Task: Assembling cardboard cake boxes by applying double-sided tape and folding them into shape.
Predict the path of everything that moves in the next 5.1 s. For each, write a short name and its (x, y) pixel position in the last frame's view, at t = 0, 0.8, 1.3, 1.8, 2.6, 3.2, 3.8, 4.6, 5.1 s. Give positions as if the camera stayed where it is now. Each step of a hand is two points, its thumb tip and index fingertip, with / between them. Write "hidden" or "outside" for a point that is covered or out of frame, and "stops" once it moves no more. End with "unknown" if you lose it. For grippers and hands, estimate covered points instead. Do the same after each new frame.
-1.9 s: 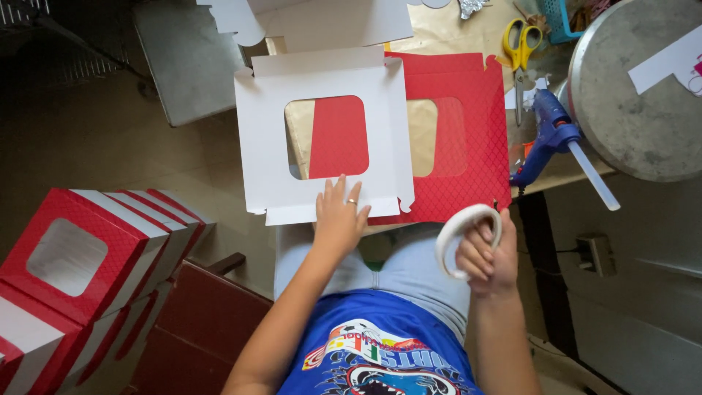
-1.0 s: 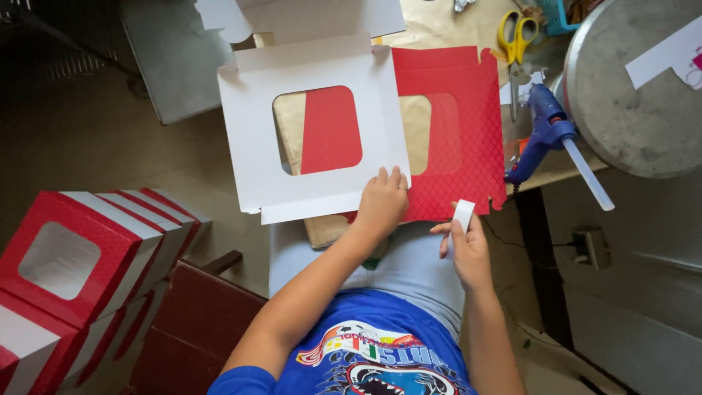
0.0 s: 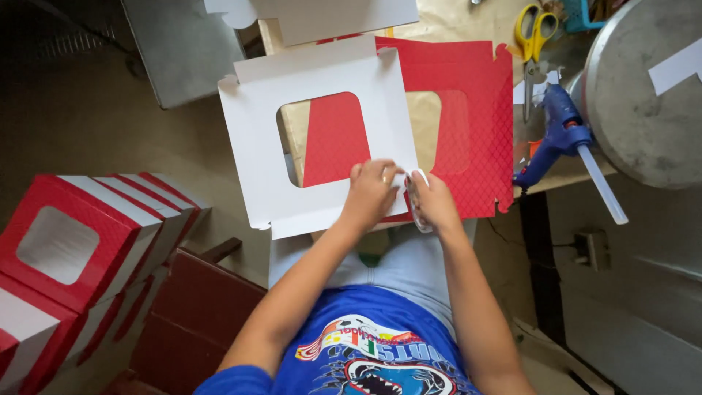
red and white windowed box lid: (321, 138) (325, 144) (324, 143) (327, 141) (330, 132) (333, 130) (332, 135) stops
roll of white double-sided tape: (419, 200) (412, 191) (422, 178) (425, 187) (421, 191) (414, 186) (428, 180) (449, 173) (455, 173)
left hand: (398, 191)/(401, 171) (396, 217)/(389, 180) (396, 216)/(389, 179) (398, 214)/(390, 177) (396, 211)/(392, 173) (396, 211)/(393, 173) (395, 215)/(391, 177) (396, 214)/(393, 176) (417, 220)/(416, 185)
right hand: (417, 175)/(413, 192) (410, 193)/(410, 169) (414, 178)/(427, 164) (420, 186)/(426, 178) (417, 189)/(423, 177) (418, 183)/(423, 175) (422, 184)/(431, 176) (441, 177)/(452, 168) (502, 182)/(497, 182)

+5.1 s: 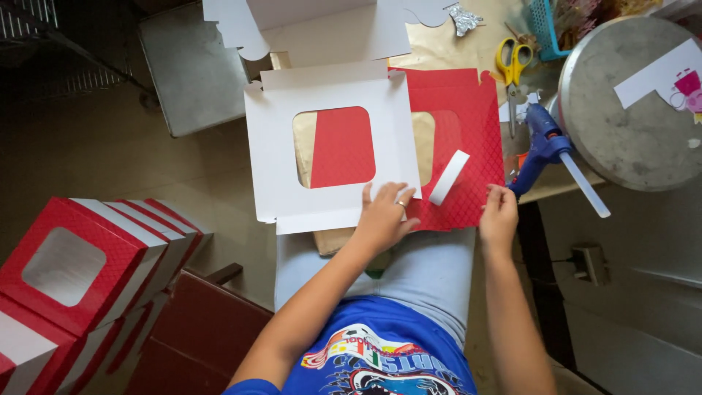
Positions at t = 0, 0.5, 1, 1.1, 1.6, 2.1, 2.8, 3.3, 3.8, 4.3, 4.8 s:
red and white windowed box lid: (333, 147) (343, 151) (344, 149) (344, 151) (347, 162) (350, 158) (349, 150) stops
roll of white double-sided tape: (449, 178) (458, 173) (456, 164) (454, 166) (440, 179) stops
left hand: (415, 223)/(412, 190) (374, 245)/(383, 208) (336, 221)/(340, 213) (337, 221)/(341, 215) (344, 217)/(342, 214) (354, 216)/(346, 210) (394, 204)/(383, 179) (393, 207)/(386, 190) (396, 224)/(394, 189) (399, 221)/(395, 195) (396, 221)/(390, 198)
right hand: (493, 188)/(488, 190) (451, 194)/(453, 178) (443, 205)/(450, 179) (432, 214)/(437, 186) (428, 227)/(423, 219) (423, 220)/(424, 219) (413, 212)/(424, 217) (409, 214)/(421, 219) (412, 213)/(422, 218) (412, 212)/(421, 218) (402, 216)/(409, 215)

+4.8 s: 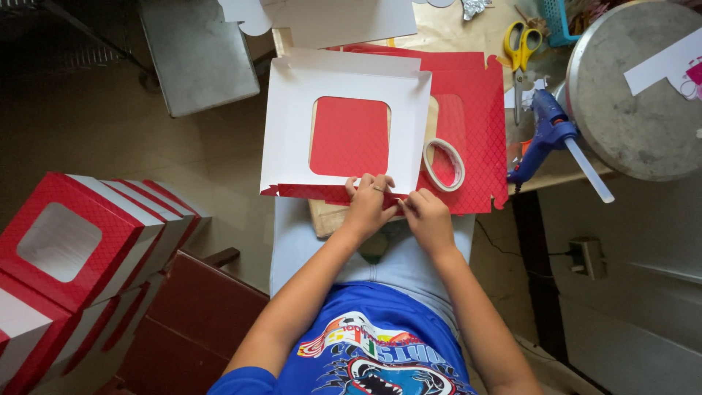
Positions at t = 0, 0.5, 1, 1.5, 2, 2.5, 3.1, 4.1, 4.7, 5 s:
left hand: (396, 208)/(391, 185) (393, 204)/(393, 190) (303, 219)/(301, 199) (298, 203)/(295, 200) (298, 206)/(299, 202) (308, 203)/(299, 199) (314, 202)/(309, 192) (308, 209)/(301, 188) (297, 200)/(280, 178) (328, 218)/(326, 197)
right hand: (403, 203)/(410, 202) (410, 204)/(415, 206) (432, 194)/(433, 179) (362, 213)/(364, 189) (333, 194)/(331, 191) (329, 203)/(327, 201) (326, 203)/(327, 200) (320, 205)/(311, 204) (348, 208)/(348, 186) (463, 218)/(469, 206)

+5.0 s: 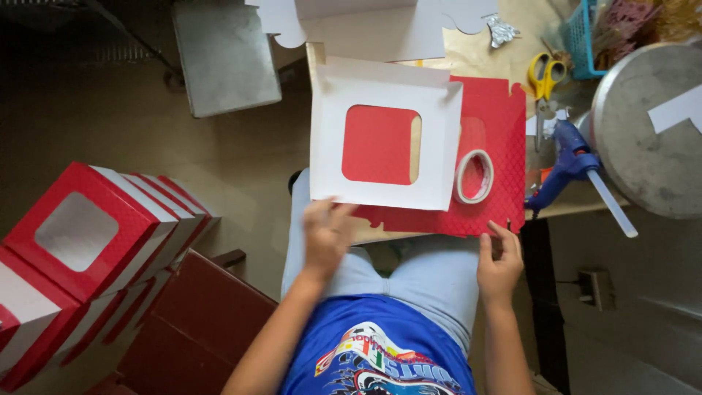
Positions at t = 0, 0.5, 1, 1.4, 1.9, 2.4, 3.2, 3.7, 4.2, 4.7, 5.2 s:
red and white windowed box lid: (383, 143) (389, 151) (363, 144) (384, 149) (379, 109) (382, 113) (381, 112) (382, 114) (381, 113) (379, 113) (389, 111)
roll of white double-sided tape: (474, 177) (474, 177) (483, 174) (496, 167) stops
left hand: (349, 224)/(349, 203) (423, 241)/(424, 223) (401, 223)/(404, 191) (399, 229)/(415, 215) (347, 206)/(356, 198) (353, 210)/(358, 206) (362, 201)/(360, 188) (361, 200)/(361, 194) (364, 197)/(359, 202) (365, 204)/(366, 204) (344, 199)/(341, 183)
right hand: (482, 235)/(489, 223) (481, 235)/(483, 226) (455, 200)/(462, 194) (470, 199)/(478, 190) (387, 232)/(389, 205) (383, 198)/(377, 195) (384, 197)/(374, 195) (385, 189)/(375, 190) (383, 191)/(373, 192) (382, 189)/(375, 182) (383, 192)/(374, 173)

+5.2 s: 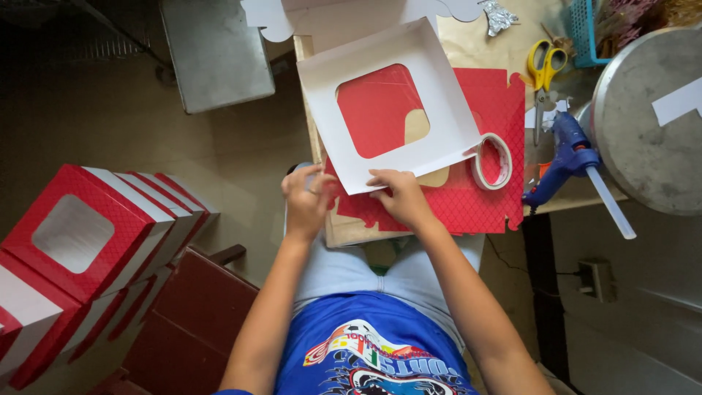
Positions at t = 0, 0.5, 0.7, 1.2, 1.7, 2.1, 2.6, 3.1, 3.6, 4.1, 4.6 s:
red and white windowed box lid: (384, 110) (394, 101) (380, 111) (365, 121) (369, 115) (368, 117) (365, 118) (365, 114) (363, 117) (364, 140) (357, 141)
left hand: (341, 200)/(337, 184) (369, 187)/(363, 182) (335, 184)/(333, 177) (352, 201)/(355, 183) (364, 213)/(362, 208) (369, 204)/(364, 194) (373, 195)/(379, 173) (375, 188)/(370, 173) (363, 201)/(371, 197) (385, 222)/(391, 222) (399, 239)/(409, 202)
right hand: (380, 192)/(371, 173) (503, 209)/(510, 199) (501, 227)/(506, 216) (421, 207)/(423, 185) (399, 220)/(391, 212) (394, 225)/(386, 214) (382, 212)/(388, 211) (376, 199)/(383, 198) (391, 206)/(391, 201) (393, 228)/(420, 192) (412, 224)/(422, 192)

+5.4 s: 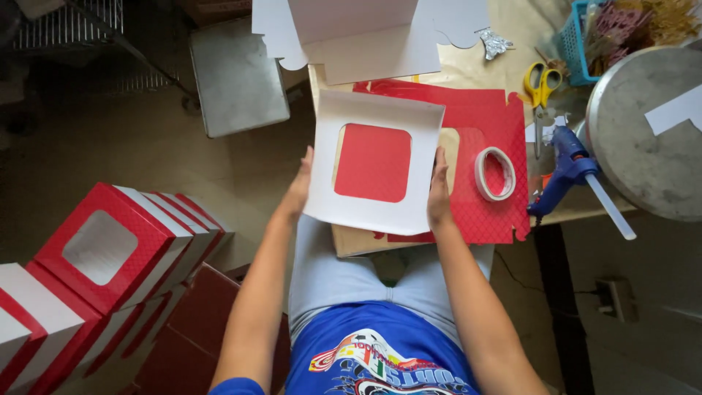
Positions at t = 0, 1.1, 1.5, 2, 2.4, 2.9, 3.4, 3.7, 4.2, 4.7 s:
red and white windowed box lid: (373, 162) (406, 181) (424, 250) (540, 215) (687, 170) (494, 182) (473, 167) (466, 158) (441, 191) (432, 235)
white cardboard box base: (353, 18) (353, 18) outside (401, 44) (469, 131) (492, 166) (509, 166) (496, 163) (464, 190) (452, 239)
left hand: (301, 159)/(311, 147) (373, 96)/(369, 63) (353, 67)/(350, 29) (375, 121)/(374, 121) (401, 198)/(417, 194) (364, 189)/(377, 174) (387, 193)/(372, 172) (387, 182)/(370, 164) (368, 214)/(358, 196) (373, 151)/(362, 125)
right hand: (446, 164)/(434, 143) (412, 259)/(404, 242) (497, 325)/(499, 316) unknown

